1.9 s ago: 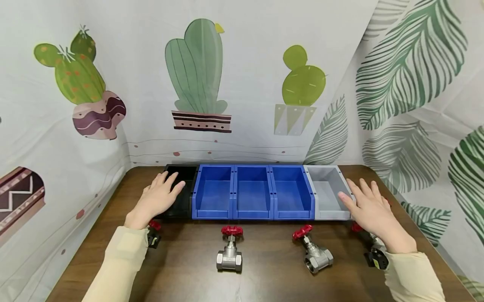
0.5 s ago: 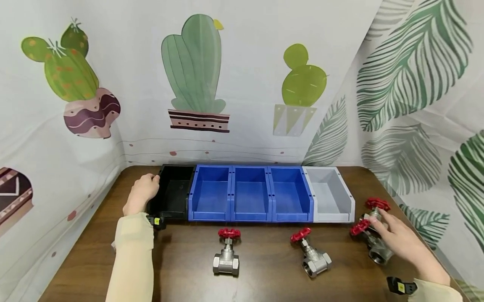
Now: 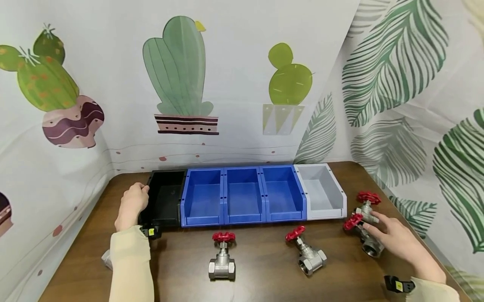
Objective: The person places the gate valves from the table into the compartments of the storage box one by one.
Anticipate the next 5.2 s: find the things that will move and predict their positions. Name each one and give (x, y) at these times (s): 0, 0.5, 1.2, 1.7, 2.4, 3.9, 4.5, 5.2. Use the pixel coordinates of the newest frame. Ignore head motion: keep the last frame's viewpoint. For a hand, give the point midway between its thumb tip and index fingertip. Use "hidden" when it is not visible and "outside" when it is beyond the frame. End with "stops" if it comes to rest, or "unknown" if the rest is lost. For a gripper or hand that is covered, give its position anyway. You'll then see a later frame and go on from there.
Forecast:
steel gate valve with red handwheel: (366, 237) (366, 236) (365, 241) (356, 225) (335, 198) (313, 188) stops
right hand: (371, 219) (361, 229) (362, 230) (354, 213) (338, 187) (316, 179) stops

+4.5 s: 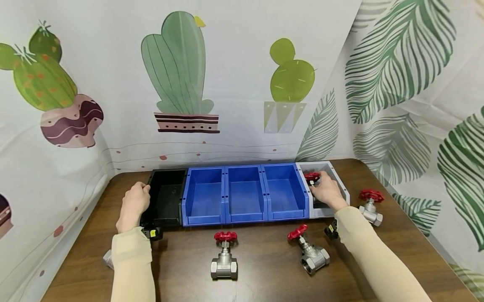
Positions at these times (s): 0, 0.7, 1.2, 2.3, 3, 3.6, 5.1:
steel gate valve with red handwheel: (370, 208) (370, 208) (370, 208) (370, 208) (368, 208) (369, 209) (371, 188)
right hand: (317, 179) (317, 178) (319, 178) (360, 183) (376, 193) (370, 199) (371, 179)

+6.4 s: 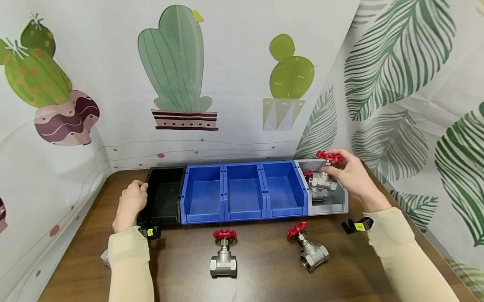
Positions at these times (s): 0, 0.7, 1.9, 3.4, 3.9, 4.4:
steel gate valve with red handwheel: (325, 172) (296, 176) (280, 189) stops
right hand: (325, 161) (294, 167) (278, 180) (278, 177) (280, 175) (291, 178)

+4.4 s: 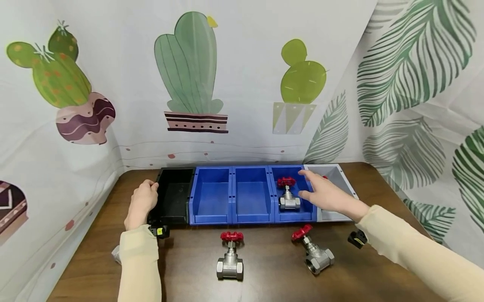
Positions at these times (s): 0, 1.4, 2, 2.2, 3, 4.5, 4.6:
steel gate valve with red handwheel: (314, 250) (314, 250) (314, 250) (314, 250) (314, 254) (286, 219) (283, 216)
right hand: (300, 182) (316, 214) (311, 230) (310, 233) (304, 242) (281, 205) (279, 202)

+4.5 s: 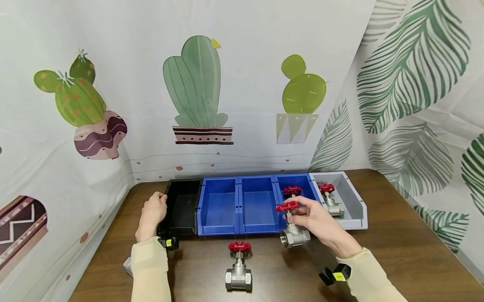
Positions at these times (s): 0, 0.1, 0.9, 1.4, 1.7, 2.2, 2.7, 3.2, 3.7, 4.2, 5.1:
steel gate valve with red handwheel: (293, 226) (290, 223) (273, 205) (261, 198) (257, 198) (252, 202) stops
right hand: (287, 213) (285, 210) (270, 192) (260, 186) (256, 186) (252, 190) (254, 191) (256, 190) (255, 190) (251, 192) (281, 184)

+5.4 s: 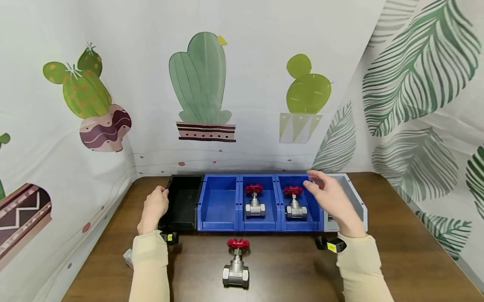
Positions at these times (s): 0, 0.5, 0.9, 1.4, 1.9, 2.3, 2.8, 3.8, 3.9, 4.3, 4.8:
left hand: (167, 190) (167, 191) (167, 191) (167, 192) (167, 191) (162, 187) (177, 186) (231, 227) (233, 230) (239, 243) (243, 246)
right hand: (309, 177) (340, 175) (365, 182) (358, 192) stops

